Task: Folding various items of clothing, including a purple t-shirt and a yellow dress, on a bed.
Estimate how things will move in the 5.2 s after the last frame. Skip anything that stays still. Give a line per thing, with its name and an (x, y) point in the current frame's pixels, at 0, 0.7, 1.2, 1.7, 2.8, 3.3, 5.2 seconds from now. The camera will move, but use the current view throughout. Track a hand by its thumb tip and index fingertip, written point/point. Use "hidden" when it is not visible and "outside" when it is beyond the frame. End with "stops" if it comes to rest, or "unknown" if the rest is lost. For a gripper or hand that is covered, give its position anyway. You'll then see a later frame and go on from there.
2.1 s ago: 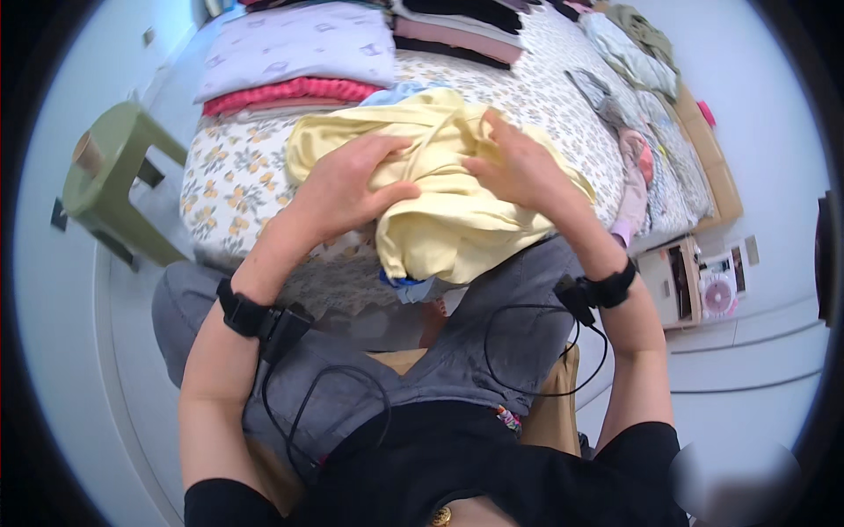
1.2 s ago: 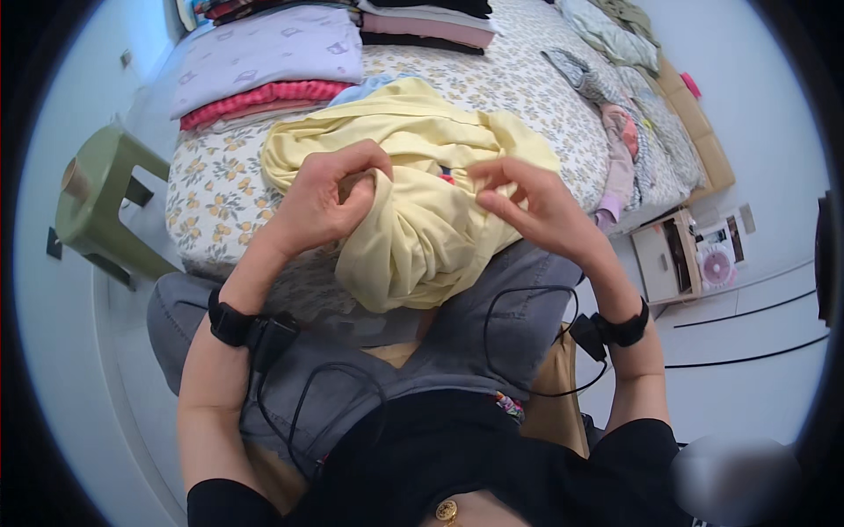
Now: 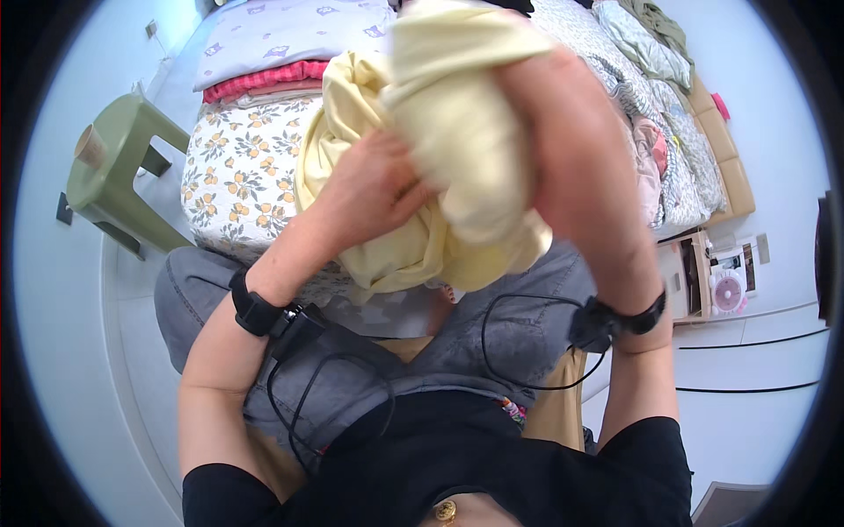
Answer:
yellow and blue dress with red bow: (435, 152) (427, 137) (408, 187) (440, 168) (415, 178) (376, 185) (381, 173)
left hand: (428, 179)/(432, 138) (353, 121)/(382, 104) (346, 87)/(375, 56) (390, 134)/(383, 131) (358, 97)/(348, 88) (377, 144)/(369, 109) (304, 107)/(358, 78)
right hand: (472, 103)/(428, 46) (586, 6)/(558, 28) (429, 119)/(439, 87) (632, 77)/(616, 59) (552, 73)/(519, 61) (382, 203)/(354, 170) (393, 132)/(383, 108)

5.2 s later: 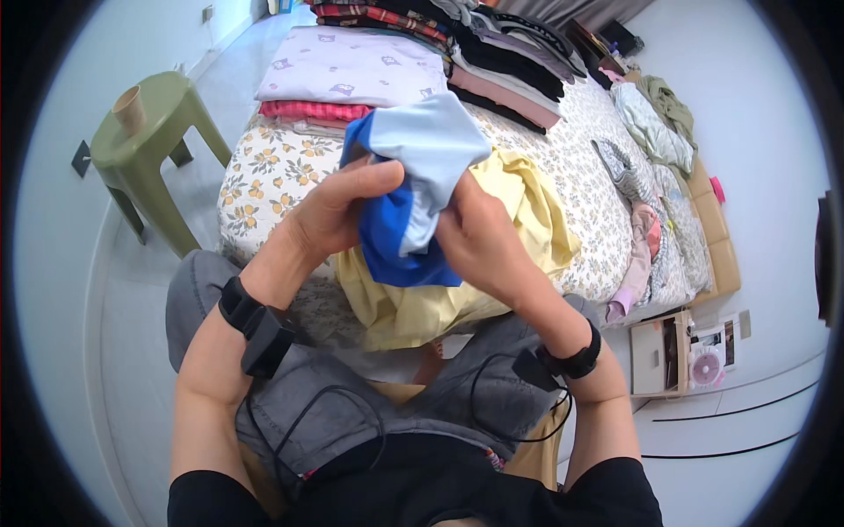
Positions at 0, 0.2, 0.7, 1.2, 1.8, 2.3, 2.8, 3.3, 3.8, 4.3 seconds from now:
yellow and blue dress with red bow: (429, 231) (432, 237) (438, 237) (457, 239) (444, 245) (447, 240) (465, 236) (473, 263) (481, 253) (521, 251)
left hand: (384, 159)/(425, 143) (389, 171)/(433, 155) (392, 127)/(421, 115) (426, 171)/(438, 155) (415, 229)/(408, 196) (398, 134)/(415, 142) (405, 125)/(421, 135) (480, 305)/(483, 233) (484, 108)/(483, 129) (527, 148)/(523, 138)
right hand: (442, 196)/(437, 173) (439, 176)/(438, 158) (455, 113)/(432, 112) (623, 154)/(620, 156) (541, 201)/(544, 206) (488, 210)/(490, 248) (488, 181)/(490, 184) (551, 143)/(524, 151) (511, 229)/(497, 198) (585, 164)/(565, 160)

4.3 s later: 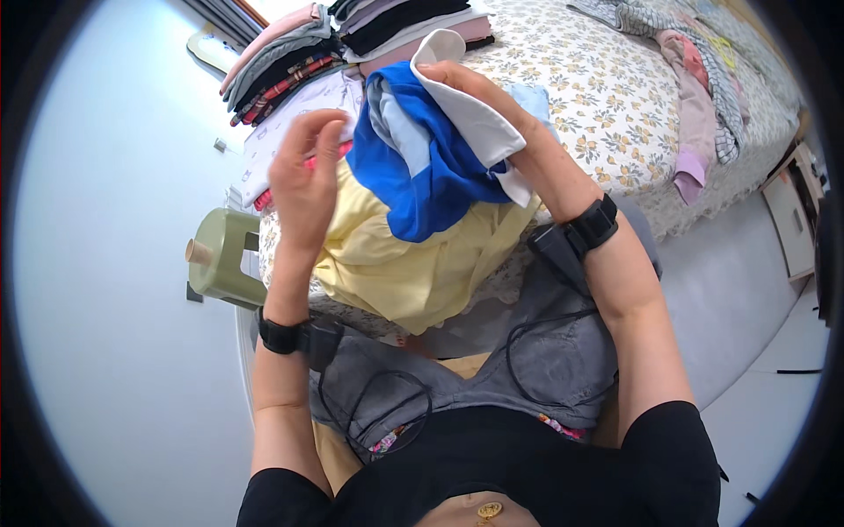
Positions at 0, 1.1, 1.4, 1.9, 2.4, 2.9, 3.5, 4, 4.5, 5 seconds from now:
yellow and blue dress with red bow: (422, 204) (391, 207) (398, 225) (407, 228) (397, 215) (409, 216) (421, 217) (408, 216) (278, 110) outside
left hand: (340, 125)/(342, 117) (177, 193)/(179, 188) (257, 187)/(263, 195) (324, 185)/(334, 179) (282, 167)/(305, 152) (299, 169)/(312, 151) (344, 188)/(327, 162) (288, 150)/(291, 143) unknown
right hand: (421, 71)/(404, 87) (471, 25)/(404, 66) (417, 106)/(438, 120) (405, 164)/(422, 173) (439, 68)/(413, 78) (443, 79)/(441, 70) (460, 164)/(460, 105) (465, 87)/(477, 87) unknown

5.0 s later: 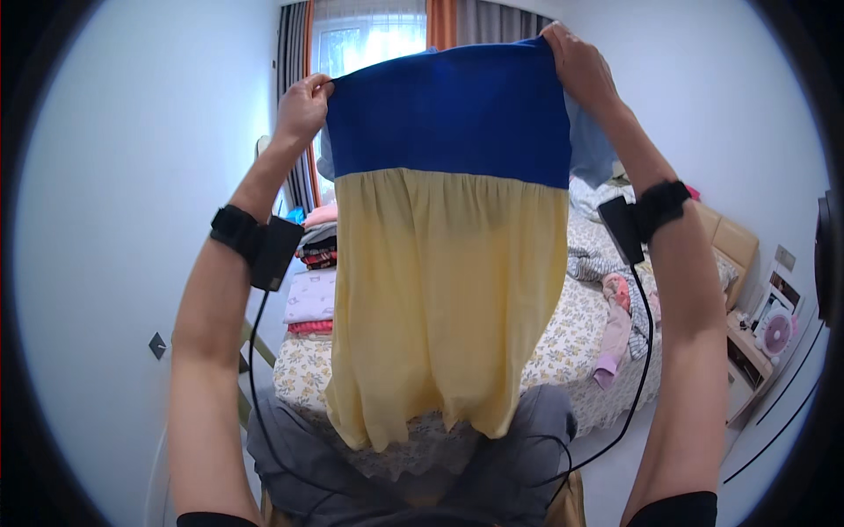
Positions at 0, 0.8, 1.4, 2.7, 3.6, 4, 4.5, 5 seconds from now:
yellow and blue dress with red bow: (442, 231) (399, 324) (450, 286) (460, 240) (456, 386) (455, 388) (455, 376) (455, 376)
left hand: (329, 84)/(334, 85) (359, 210)/(356, 200) (383, 214)/(386, 213) outside/(331, 4) (410, 280)/(407, 280) (420, 305)/(412, 299) (410, 289)/(414, 290) (411, 294)/(418, 292)
right hand: (548, 33)/(545, 34) (430, 218)/(427, 199) (474, 103)/(478, 107) (605, 7)/(610, 18) (479, 295)/(477, 287) (467, 294)/(468, 301) (477, 283)/(470, 289) (473, 277)/(464, 282)

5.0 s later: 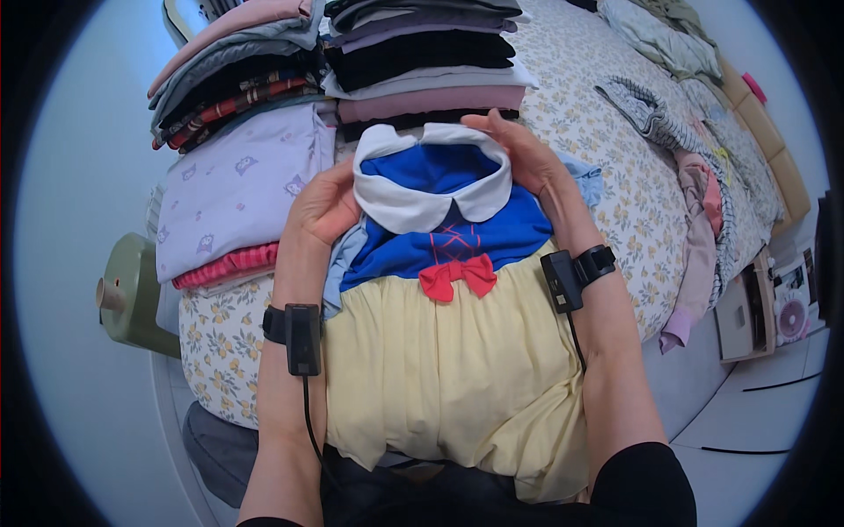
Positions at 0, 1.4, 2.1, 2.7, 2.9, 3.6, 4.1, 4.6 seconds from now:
yellow and blue dress with red bow: (455, 316) (461, 310) (465, 305) (472, 308) (469, 312) (471, 315) (478, 301) (468, 306)
left hand: (359, 156)/(375, 145) (371, 144)/(349, 119) (367, 141)/(354, 110) (372, 159)/(355, 130) (369, 156)/(352, 127) (376, 157)/(361, 143) (405, 142)/(390, 130) (301, 225)/(300, 224)
right hand: (489, 114)/(467, 119) (487, 118)/(494, 109) (595, 109)/(603, 109) (567, 222)/(577, 236) (588, 234)/(595, 239) (553, 163)/(558, 182) (576, 136)/(589, 134) (527, 251)/(532, 180)

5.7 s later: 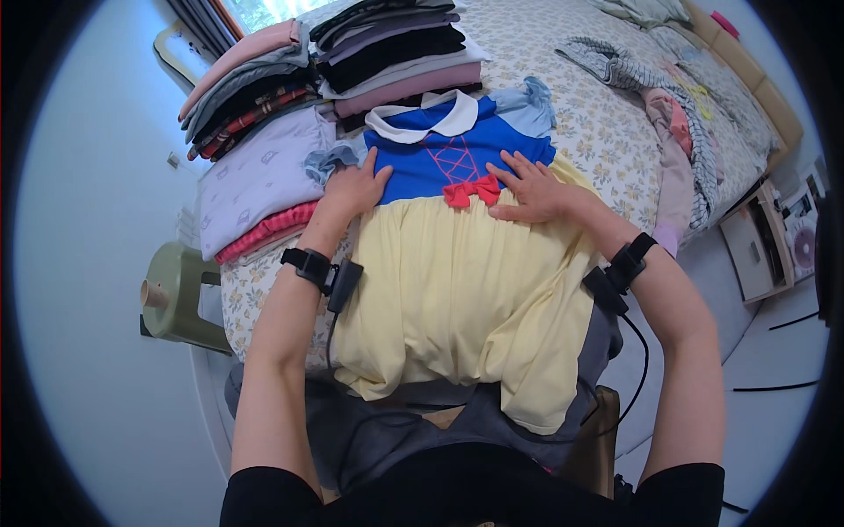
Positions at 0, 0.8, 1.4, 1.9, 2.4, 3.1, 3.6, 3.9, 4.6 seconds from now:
yellow and blue dress with red bow: (462, 250) (467, 237) (466, 243) (469, 249) (473, 276) (482, 333) (494, 314) (489, 303) (498, 285)
left hand: (385, 163)/(369, 153) (383, 128)/(381, 119) (398, 101)/(384, 103) (393, 227)/(388, 190) (355, 349)/(344, 336) (380, 429)/(387, 389) (390, 453)/(406, 412) (399, 458)/(395, 429) (391, 257)/(402, 242)

